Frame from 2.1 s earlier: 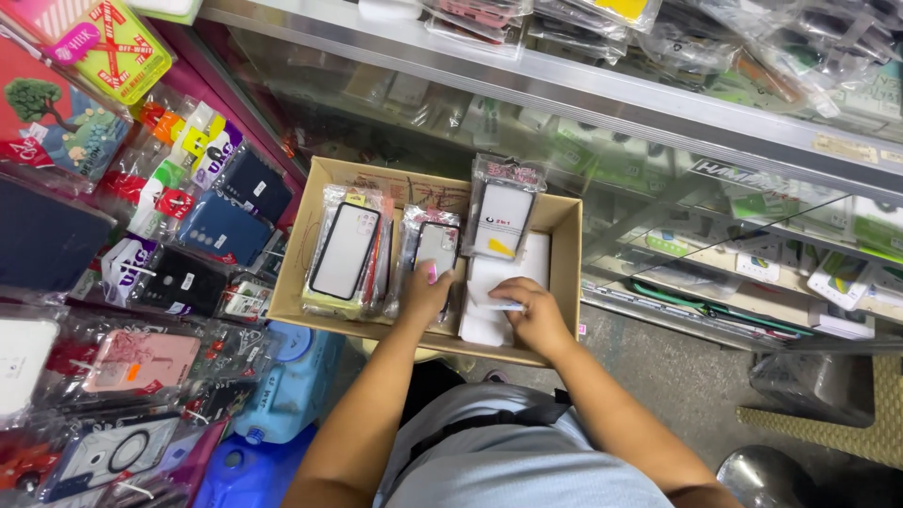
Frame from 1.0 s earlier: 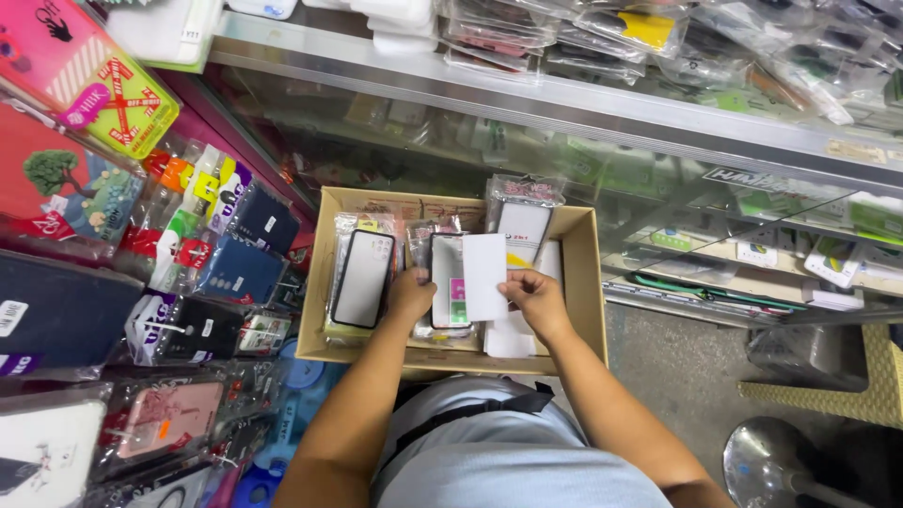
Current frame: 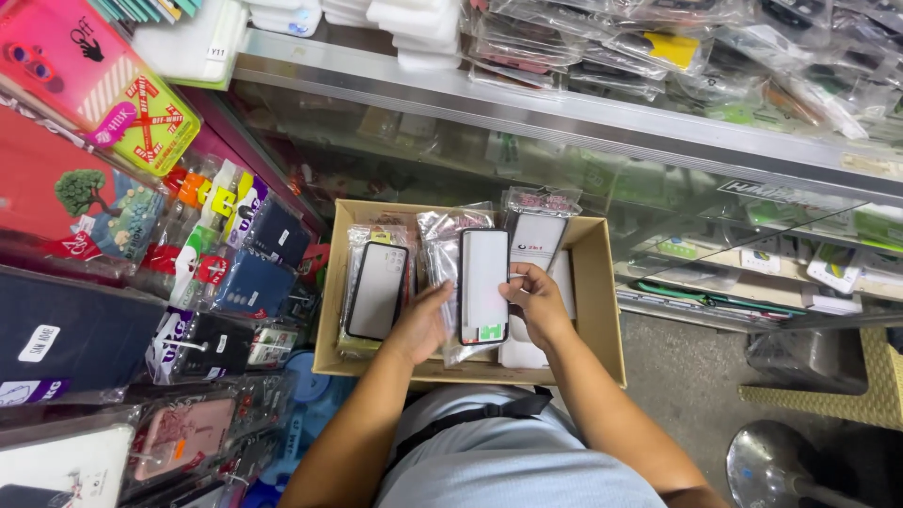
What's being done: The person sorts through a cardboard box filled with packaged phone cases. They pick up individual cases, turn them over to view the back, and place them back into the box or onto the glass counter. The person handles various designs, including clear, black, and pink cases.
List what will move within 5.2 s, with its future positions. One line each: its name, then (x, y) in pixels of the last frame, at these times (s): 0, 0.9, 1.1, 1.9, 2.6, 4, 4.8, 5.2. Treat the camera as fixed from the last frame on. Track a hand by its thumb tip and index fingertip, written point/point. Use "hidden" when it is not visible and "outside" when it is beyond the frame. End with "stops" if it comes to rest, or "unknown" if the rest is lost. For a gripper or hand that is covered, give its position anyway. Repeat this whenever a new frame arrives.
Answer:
white foam insert: (485, 281) (491, 291) (494, 295) (505, 306) (501, 293) (465, 292) (509, 277) (534, 283)
black-rimmed clear phone case with green sticker: (484, 286) (495, 297) (498, 301) (509, 312) (504, 300) (469, 299) (509, 278) (534, 283)
clear plastic sleeve with 2in1 print: (450, 275) (419, 229) (412, 239) (389, 224) (386, 239) (433, 238) (501, 270) (526, 271)
left hand: (448, 283)/(463, 281) (430, 251)/(442, 243) (412, 252)/(437, 240) (422, 243)/(417, 237) (447, 255)/(447, 246) (443, 266)/(472, 246) (517, 315)/(501, 275) (559, 343)/(534, 302)
right hand: (503, 286)/(504, 270) (513, 288)/(512, 274) (514, 289)/(513, 275) (523, 297)/(519, 282) (520, 289)/(521, 276) (489, 368)/(498, 276) (564, 341)/(561, 324) (566, 326)/(579, 312)

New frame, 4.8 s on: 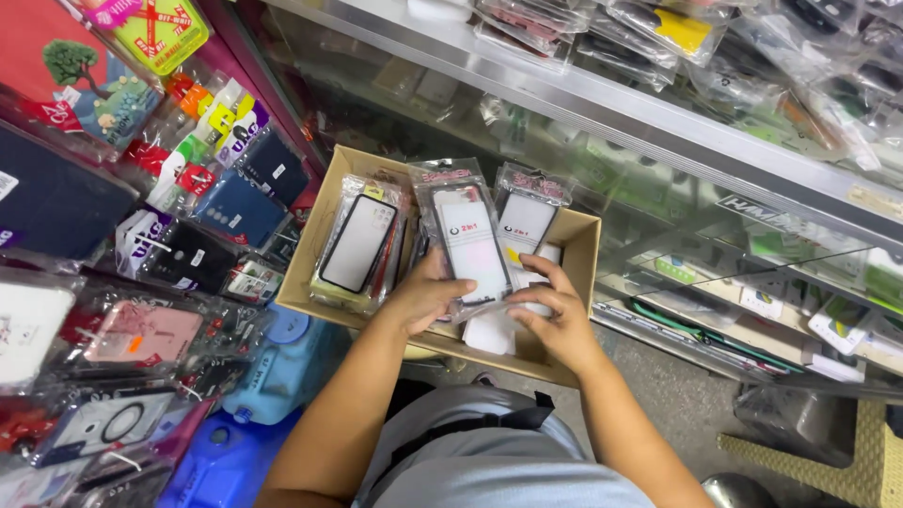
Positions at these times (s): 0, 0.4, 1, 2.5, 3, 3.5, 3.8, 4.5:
white foam insert: (471, 246) (498, 259) (530, 223) hidden hidden hidden hidden hidden
black-rimmed clear phone case with green sticker: (471, 247) (501, 262) (532, 221) (504, 214) (622, 278) outside outside outside
clear plastic sleeve with 2in1 print: (466, 237) (495, 248) (535, 213) (500, 192) (614, 250) outside outside outside
stack of packaged phone cases: (525, 216) (525, 216) (532, 211) (496, 204) (584, 250) outside outside outside
left hand: (473, 286)/(468, 245) (508, 321)/(495, 278) (503, 254)/(495, 230) (496, 249)/(471, 188) (604, 281)/(591, 246) outside/(878, 254) outside outside
right hand: (510, 318)/(510, 300) (521, 308)/(537, 297) (525, 257)/(551, 247) (579, 252)/(521, 222) (733, 291)/(679, 244) outside outside outside

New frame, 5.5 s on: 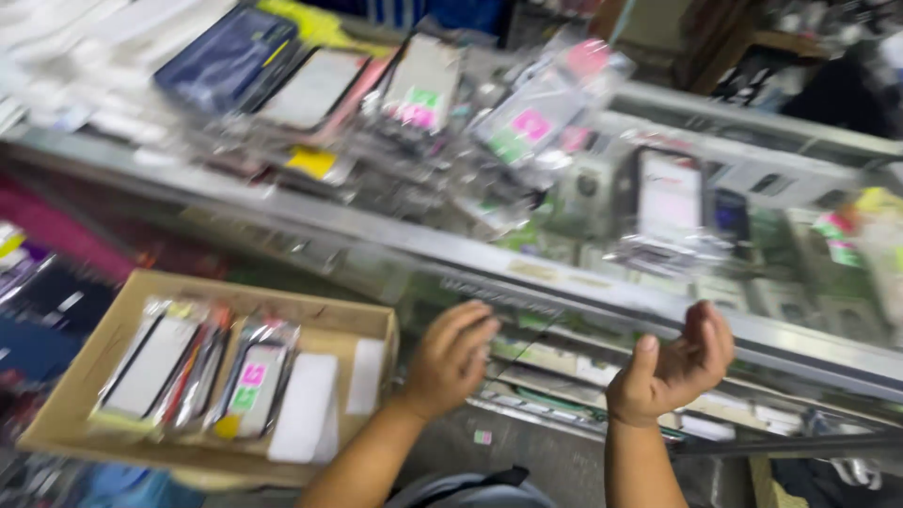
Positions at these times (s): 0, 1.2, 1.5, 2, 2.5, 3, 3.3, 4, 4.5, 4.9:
white foam insert: (367, 375) (367, 375) (381, 413) (372, 446) (364, 396) (214, 401) (181, 414) (198, 430) stops
black-rimmed clear phone case with pink and green stickers: (255, 388) (255, 388) (255, 388) (226, 424) (210, 419) (148, 424) (137, 424) (70, 433) stops
clear plastic sleeve with yellow sticker: (255, 378) (255, 378) (255, 378) (237, 412) (221, 411) (156, 416) (150, 412) (133, 419) (96, 425) (91, 421)
left hand: (480, 349)/(493, 322) (272, 434)/(263, 423) (258, 435)/(253, 423) (261, 438)/(255, 419) (248, 429)/(247, 418) (219, 439)/(220, 427) (215, 444)/(219, 430) (204, 438)/(216, 435) (198, 445)/(220, 432) (199, 437)/(218, 426)
right hand: (650, 336)/(699, 322) (301, 464)/(347, 413) (362, 452)/(395, 414) (378, 423)/(391, 410) (365, 424)/(369, 404) (234, 441)/(223, 411) (183, 480)/(172, 446) (177, 466)/(173, 442) (173, 445)/(186, 399) (175, 452)/(167, 407)

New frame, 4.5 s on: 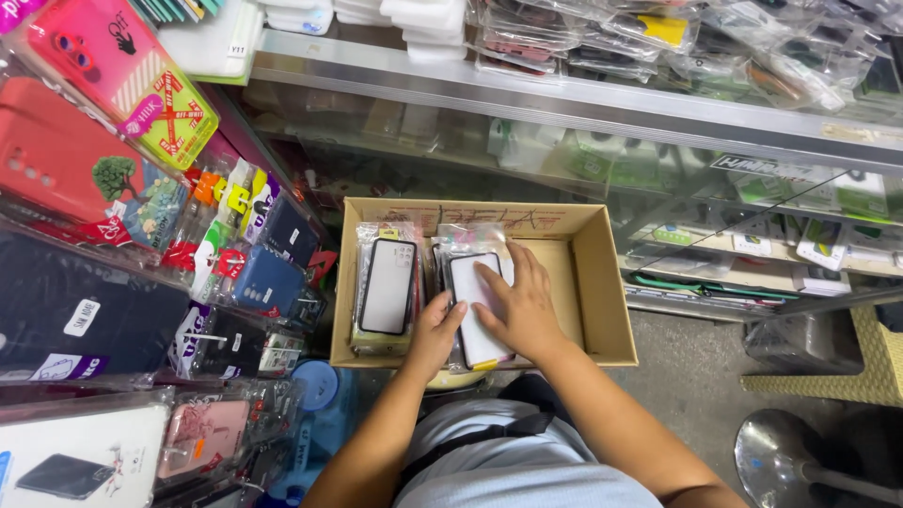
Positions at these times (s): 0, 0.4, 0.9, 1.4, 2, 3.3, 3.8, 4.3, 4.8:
white foam insert: (478, 299) (477, 295) (465, 273) (476, 277) (491, 295) (468, 297) (477, 280) (452, 246) (466, 254)
black-rimmed clear phone case with pink and green stickers: (480, 306) (477, 302) (465, 275) (477, 279) (490, 297) (467, 300) (477, 282) (451, 248) (465, 255)
clear plastic sleeve with yellow sticker: (476, 292) (472, 288) (458, 260) (466, 263) (377, 243) (442, 253) (468, 267) (445, 239) (459, 245)
left hand: (463, 305)/(468, 294) (462, 299)/(467, 289) (470, 315)/(453, 272) (480, 329)/(478, 299) (407, 270)/(407, 259) (460, 295)/(462, 272) (483, 309)/(484, 286) (465, 297)/(469, 271) (463, 298)/(473, 276)
right hand: (477, 307)/(480, 265) (480, 312)/(468, 274) (490, 313)/(499, 283) (483, 291)/(503, 252) (500, 295)/(512, 269) (481, 336)/(502, 253) (490, 348)/(499, 259) (496, 353)/(495, 285) (494, 296)/(506, 296)

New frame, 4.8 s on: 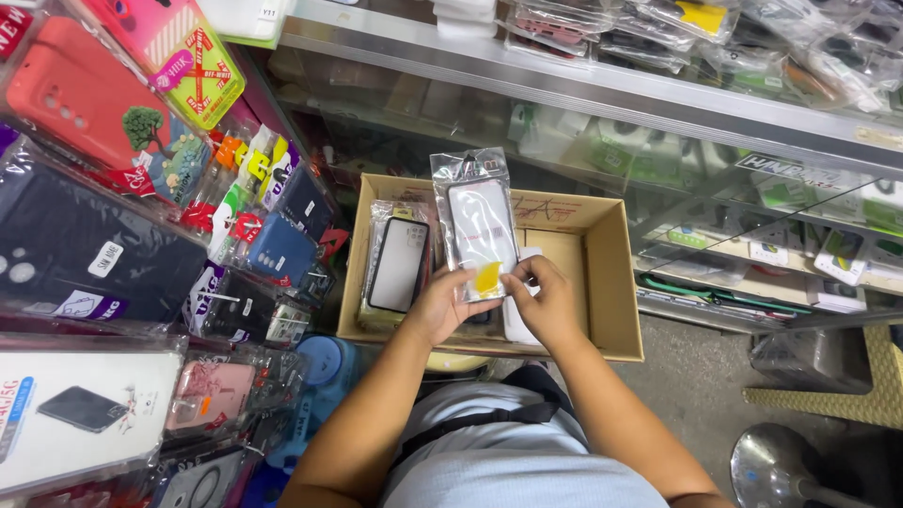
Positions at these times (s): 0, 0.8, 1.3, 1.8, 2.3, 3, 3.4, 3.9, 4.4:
white foam insert: (481, 234) (511, 247) (600, 244) (580, 230) stops
black-rimmed clear phone case with pink and green stickers: (481, 234) (511, 247) (600, 244) (580, 230) stops
clear plastic sleeve with yellow sticker: (476, 223) (510, 237) (608, 233) (585, 226) stops
white foam insert: (522, 299) (522, 299) (522, 299) (522, 299) (541, 284) (551, 283) (557, 277) (497, 272) (485, 278)
left hand: (473, 279)/(484, 259) (501, 301)/(507, 271) (551, 279)/(550, 248) (567, 256)/(558, 225) (474, 274)/(463, 269) (454, 278)/(452, 270) (468, 272)/(459, 257) (462, 288)/(454, 271) (461, 290)/(454, 273)
right hand: (505, 280)/(517, 281) (523, 281)/(513, 263) (608, 255)/(608, 262) (596, 234)/(593, 237) (544, 267)/(561, 262) (556, 308)/(567, 297) (564, 296)/(567, 296) (514, 293)/(522, 267) (503, 296)/(519, 270)

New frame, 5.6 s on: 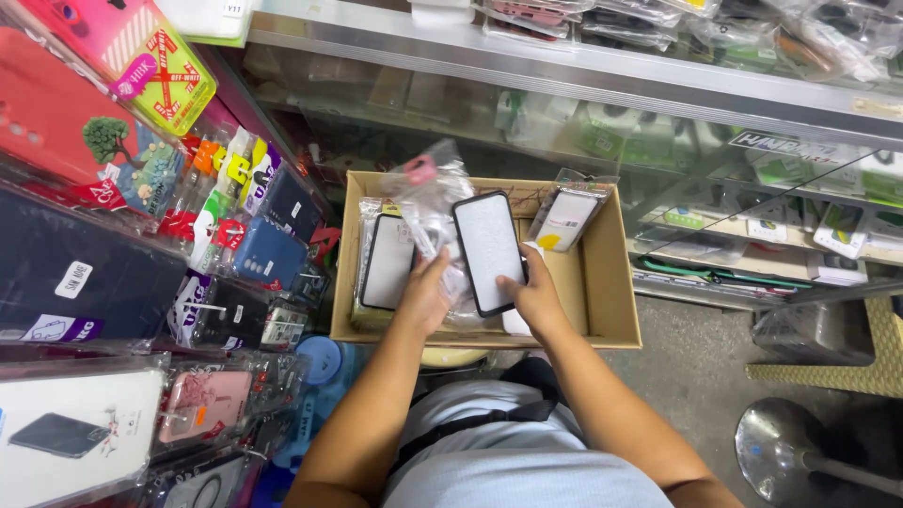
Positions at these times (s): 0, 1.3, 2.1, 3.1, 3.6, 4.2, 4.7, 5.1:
white foam insert: (490, 253) (494, 283) (477, 261) (473, 231) (492, 277) (492, 276) (492, 273) (493, 268)
black phone case: (490, 254) (495, 284) (478, 262) (472, 231) (491, 275) stops
clear plastic sleeve with pink label: (435, 223) (433, 192) (457, 225) (466, 220) (488, 275) stops
left hand: (448, 253)/(458, 247) (465, 245)/(460, 224) (473, 270)/(475, 258) (478, 276)/(485, 258) (462, 259)/(457, 251) (478, 283)/(474, 272) (473, 269)/(462, 266) (472, 263)/(464, 267)
right hand: (496, 279)/(512, 245) (509, 307)/(511, 263) (496, 331)/(505, 244) (516, 293)/(518, 283) (523, 270)/(526, 269) (518, 276)/(521, 276) (517, 261)/(522, 268) (517, 253)/(524, 260)

